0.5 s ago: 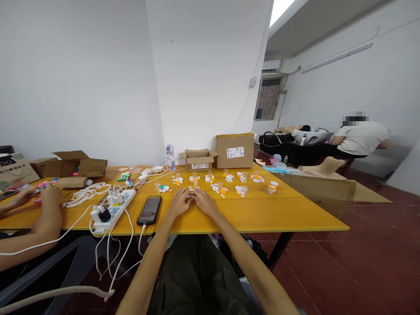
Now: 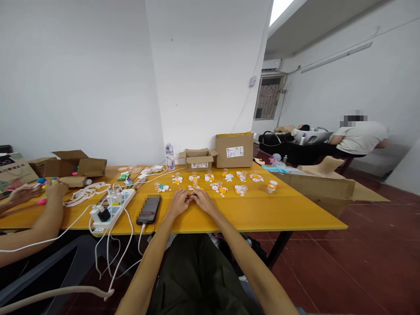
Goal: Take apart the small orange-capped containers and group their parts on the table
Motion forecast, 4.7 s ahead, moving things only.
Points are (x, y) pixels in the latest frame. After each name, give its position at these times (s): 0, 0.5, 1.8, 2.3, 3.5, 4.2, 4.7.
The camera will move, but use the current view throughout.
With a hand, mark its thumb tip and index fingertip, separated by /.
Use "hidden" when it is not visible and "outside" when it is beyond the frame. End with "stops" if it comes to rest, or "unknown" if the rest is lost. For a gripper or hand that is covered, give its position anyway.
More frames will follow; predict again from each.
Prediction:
small orange-capped container: (191, 195) (192, 193) (202, 192) (199, 187) (192, 181) stops
right hand: (191, 196)/(190, 200) (193, 195)/(190, 197) (202, 192)/(199, 193) (200, 185)/(194, 182) (188, 181)/(188, 185) stops

